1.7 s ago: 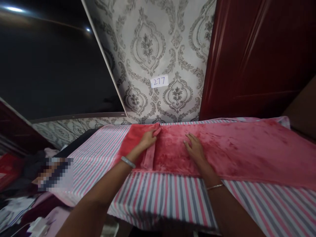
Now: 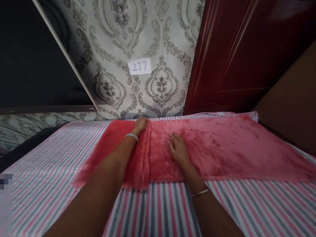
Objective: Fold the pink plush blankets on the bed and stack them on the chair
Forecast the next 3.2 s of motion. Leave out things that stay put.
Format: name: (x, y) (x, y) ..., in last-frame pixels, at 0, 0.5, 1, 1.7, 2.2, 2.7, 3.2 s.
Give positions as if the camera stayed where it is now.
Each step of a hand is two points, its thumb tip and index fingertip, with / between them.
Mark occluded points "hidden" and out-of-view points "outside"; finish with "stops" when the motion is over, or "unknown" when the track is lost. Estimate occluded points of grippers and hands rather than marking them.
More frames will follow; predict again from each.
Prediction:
pink plush blanket: (190, 149) (190, 148) (176, 148) (176, 150) (167, 148) (162, 149) (167, 149)
left hand: (147, 122)/(147, 121) (146, 151)/(145, 147) (150, 156)/(152, 146) (118, 168)/(113, 154) (119, 169)/(114, 154) (120, 170)/(116, 156) (118, 171)/(116, 156)
right hand: (168, 141)/(167, 135) (169, 141)/(167, 136) (169, 141)/(167, 138) (139, 152)/(144, 141) (108, 140)/(110, 130) (108, 140)/(111, 132) (116, 132)/(119, 126)

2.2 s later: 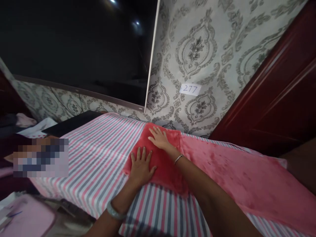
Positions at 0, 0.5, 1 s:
pink plush blanket: (205, 161) (198, 161) (201, 163)

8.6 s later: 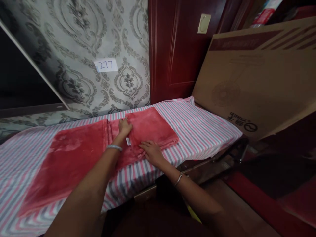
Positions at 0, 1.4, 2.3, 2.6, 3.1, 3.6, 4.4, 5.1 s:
left hand: (134, 124)/(131, 117) (144, 156)/(145, 156) (138, 122)/(135, 114) (138, 123)/(133, 118) (129, 120)/(127, 117) (125, 119)/(124, 114) (140, 125)/(134, 119) (147, 127)/(142, 121)
right hand: (145, 153)/(138, 146) (178, 143)/(173, 138) (137, 156)/(131, 146) (137, 158)/(131, 148) (138, 165)/(132, 149) (142, 159)/(132, 151) (133, 161)/(129, 147) (152, 125)/(151, 118)

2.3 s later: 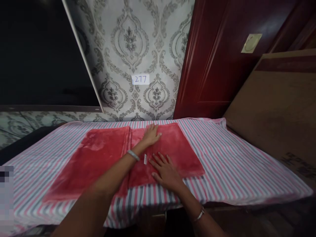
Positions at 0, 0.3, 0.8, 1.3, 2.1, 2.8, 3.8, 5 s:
left hand: (160, 134)/(158, 126) (159, 135)/(154, 129) (150, 130)/(148, 126) (147, 128)/(147, 123) (160, 137)/(155, 130) (167, 142)/(163, 134) (165, 142)/(163, 135) (156, 138)/(155, 130)
right hand: (152, 173)/(148, 160) (152, 176)/(148, 162) (151, 184)/(149, 163) (157, 178)/(148, 165) (147, 177)/(146, 159) (174, 142)/(173, 133) (172, 146)/(173, 139) (166, 140)/(162, 133)

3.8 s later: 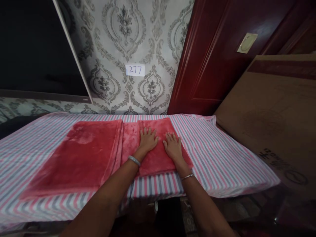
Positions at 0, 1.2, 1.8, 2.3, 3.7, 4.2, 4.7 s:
left hand: (157, 137)/(156, 130) (148, 133)/(149, 125) (149, 136)/(150, 128) (145, 133)/(143, 123) (169, 138)/(169, 131) (159, 141)/(154, 133) (149, 140)/(144, 132)
right hand: (165, 141)/(165, 135) (159, 135)/(155, 128) (164, 131)/(168, 127) (147, 130)/(146, 125) (177, 130)/(176, 124) (179, 131)/(174, 127) (178, 118)/(176, 115)

